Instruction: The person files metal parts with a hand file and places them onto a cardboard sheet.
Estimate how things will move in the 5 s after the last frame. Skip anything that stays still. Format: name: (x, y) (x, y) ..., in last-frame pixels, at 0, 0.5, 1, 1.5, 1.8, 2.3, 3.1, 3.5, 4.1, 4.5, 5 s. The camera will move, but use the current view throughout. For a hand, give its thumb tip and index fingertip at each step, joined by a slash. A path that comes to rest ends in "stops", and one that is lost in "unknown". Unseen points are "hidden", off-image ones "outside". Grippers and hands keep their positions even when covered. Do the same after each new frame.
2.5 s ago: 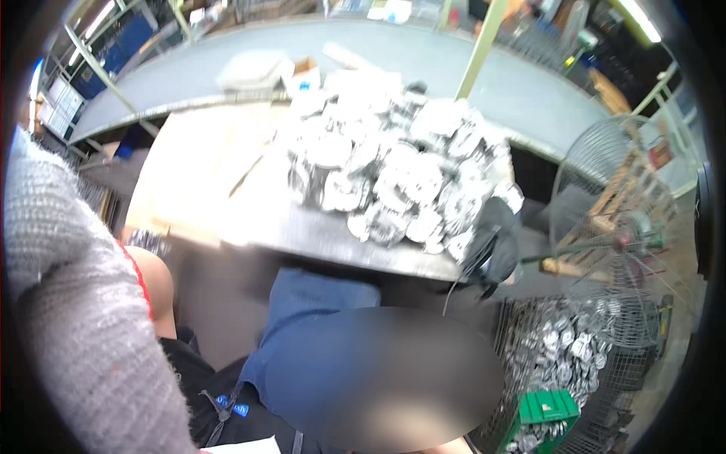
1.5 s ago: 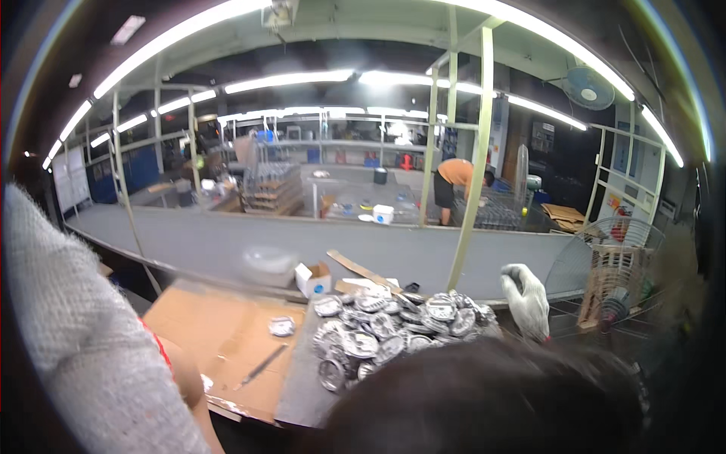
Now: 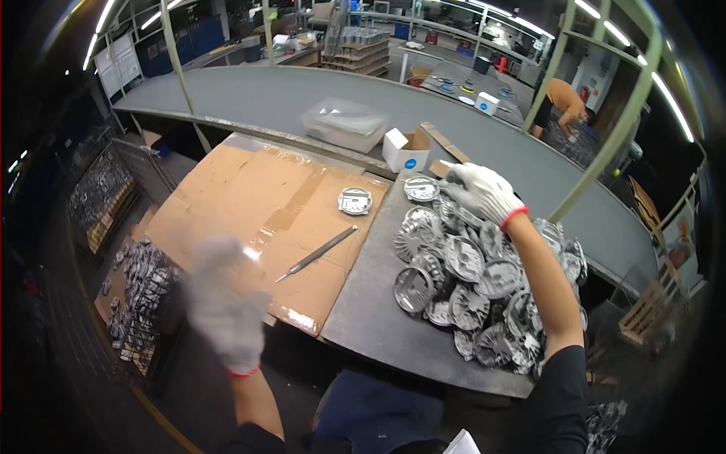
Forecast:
flat metal hand file: (320, 252) (320, 252) (320, 252) (320, 252) (328, 252) (311, 265) (403, 335) (441, 355) (420, 352) (417, 348) (414, 346)
round cast metal part: (354, 202) (354, 202) (354, 202) (354, 202) (354, 202) (350, 213) (308, 325) (373, 331) stops
left hand: (253, 296)/(212, 250) (279, 310)/(277, 302) (323, 236)/(317, 227) (278, 249)/(279, 246) (330, 200)/(330, 198) (346, 193)/(336, 185) (256, 300)/(258, 297) (327, 314)/(321, 308) (354, 316)/(354, 311) (354, 312)/(353, 306) (357, 310)/(358, 303)
right hand: (452, 189)/(454, 183) (405, 180)/(406, 180) (346, 207)/(349, 204) (298, 257)/(305, 254) (296, 282)/(305, 270) (299, 285)/(302, 277) (387, 389)/(381, 354) (445, 403)/(443, 376) (421, 380)/(431, 363) stops

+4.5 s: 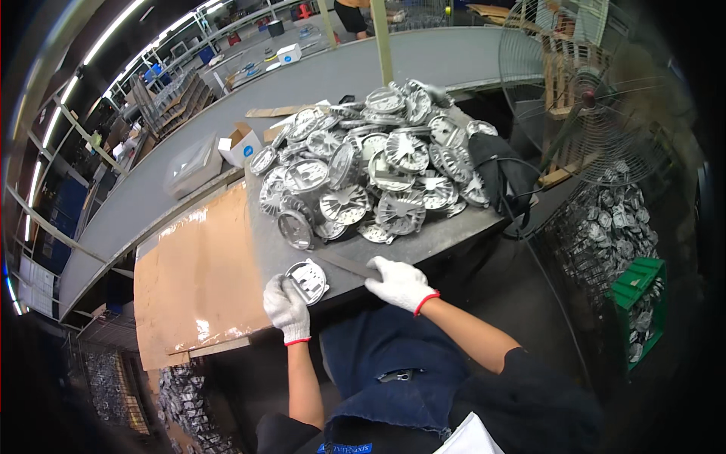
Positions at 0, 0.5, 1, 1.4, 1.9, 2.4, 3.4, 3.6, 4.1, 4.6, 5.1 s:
flat metal hand file: (349, 266) (348, 280) (303, 265) (282, 254) (327, 246) (315, 251) (282, 260) (273, 235) (272, 243) (273, 240) (280, 231)
left hand: (285, 280)/(281, 277) (284, 276)/(281, 271) (286, 276)/(284, 271) (286, 282)/(280, 276) (314, 267)/(313, 262) (302, 270)/(298, 263) (314, 270)/(309, 266) (311, 268)/(305, 262) (308, 267)/(305, 260) (304, 262)/(300, 259) (310, 267)/(306, 265)
right hand: (369, 282)/(374, 265) (369, 284)/(373, 265) (357, 273)/(362, 256) (340, 266)/(347, 253) (377, 272)/(383, 269) (366, 269)/(372, 261) (346, 274)/(353, 261) (330, 268)/(340, 248) (306, 283)/(328, 258) (315, 269)/(325, 262) (326, 249)/(327, 254)

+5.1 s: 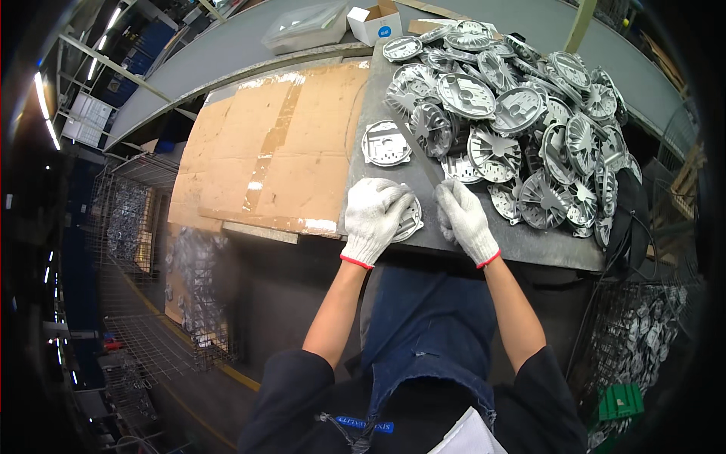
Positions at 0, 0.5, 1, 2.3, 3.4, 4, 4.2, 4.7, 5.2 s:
flat metal hand file: (420, 155) (414, 198) (401, 167) (438, 162) (432, 177) (405, 171) (408, 167) (432, 183) (377, 127)
round cast metal part: (397, 215) (399, 217) (392, 215) (402, 210) (396, 208) (393, 203) (389, 209) (401, 220) (252, 168)
left hand: (410, 199)/(405, 192) (412, 205)/(406, 200) (405, 202)/(402, 196) (410, 203)/(407, 196) (420, 207)/(415, 201) (415, 206)/(413, 200) (384, 169)/(383, 166) (381, 182)/(369, 187) (230, 174)/(229, 179)
right hand: (439, 189)/(435, 193) (446, 233)/(459, 229) (400, 216)/(432, 199) (453, 209)/(461, 206) (432, 237)/(464, 215) (406, 213)/(425, 202) (404, 215)/(429, 202) (424, 215)/(438, 218) (383, 176)/(392, 166)

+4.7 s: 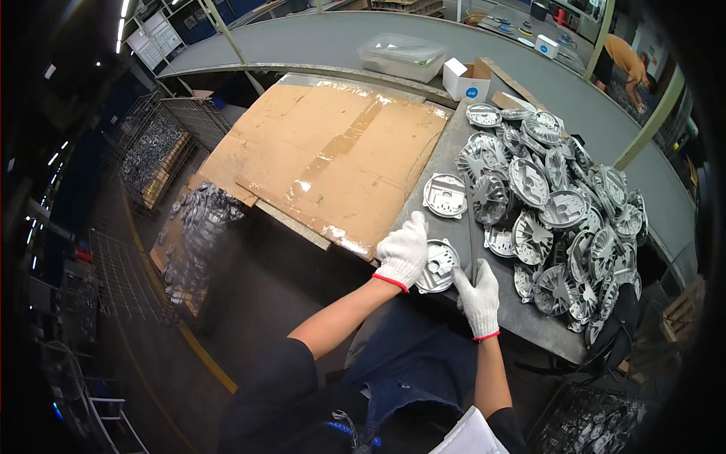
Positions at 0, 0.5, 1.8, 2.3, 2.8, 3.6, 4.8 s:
flat metal hand file: (471, 244) (445, 177) (479, 235) (448, 233) (444, 216) stops
round cast metal part: (434, 266) (308, 162) (317, 165) stops
round cast metal part: (445, 195) (445, 195) (427, 252) stops
left hand: (425, 226)/(413, 225) (284, 158)/(280, 162) (439, 233)/(436, 227) (439, 239)/(437, 231) (441, 241)/(444, 233) (437, 236)/(436, 230) (440, 243)/(441, 236)
right hand: (455, 269)/(464, 276) (434, 222)/(443, 216) (469, 272)/(480, 270) (458, 271)/(471, 273) (423, 253)/(451, 251) (428, 255)/(455, 249) (425, 248)/(453, 246)

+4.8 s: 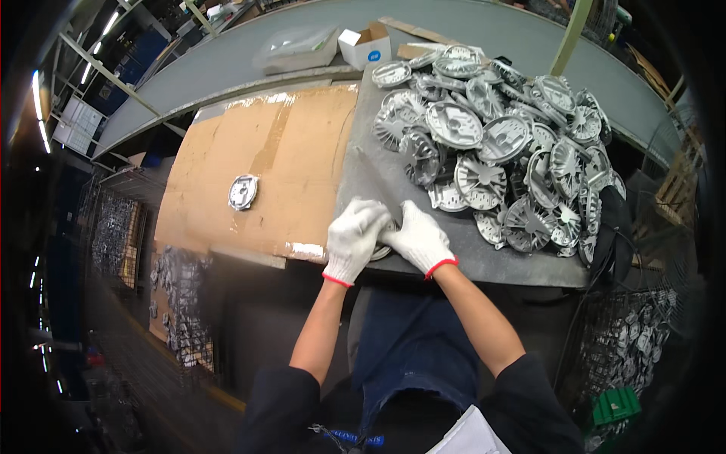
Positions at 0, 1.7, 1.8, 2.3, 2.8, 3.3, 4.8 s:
flat metal hand file: (379, 188) (382, 186) (383, 185) (402, 139) (389, 188) (377, 186) (447, 193)
round cast metal part: (372, 235) (374, 230) (376, 228) (379, 227) (376, 228) (365, 222) (234, 174)
left hand: (387, 221)/(386, 213) (383, 212)/(380, 209) (384, 211)/(381, 208) (392, 221)/(389, 216) (392, 222)/(388, 216) (384, 220)/(384, 212) (423, 93)/(409, 90)
right hand: (374, 231)/(405, 217) (381, 240)/(405, 217) (381, 240)/(404, 217) (427, 209)/(436, 203) (399, 239)/(432, 225) (379, 226)/(402, 212) (443, 220)/(452, 225)

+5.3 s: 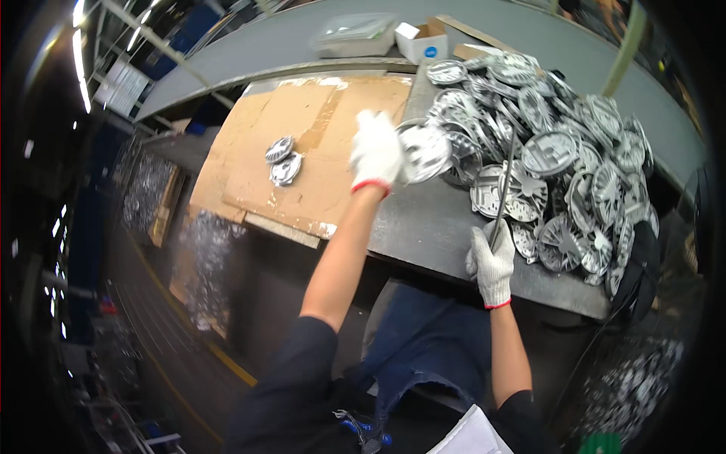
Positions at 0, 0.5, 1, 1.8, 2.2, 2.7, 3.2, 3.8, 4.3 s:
flat metal hand file: (505, 187) (504, 191) (500, 188) (445, 161) (433, 181) (419, 194) stops
round cast metal part: (420, 152) (407, 228) (409, 230) (412, 233) (412, 230) (403, 234) (411, 236) stops
left hand: (384, 117)/(377, 123) (401, 191)/(397, 189) (419, 206)/(414, 199) (423, 217)/(421, 210) (423, 221)/(423, 212) (416, 215)/(416, 207) (419, 211)/(416, 205) (418, 218)/(418, 211) (422, 224)/(420, 215)
right hand: (472, 229)/(482, 235) (471, 228)/(482, 235) (469, 228)/(479, 235) (455, 228)/(467, 224) (428, 238)/(458, 231) (409, 230)/(439, 222) (416, 239)/(439, 223) (415, 237)/(439, 219) (438, 244)/(455, 241)

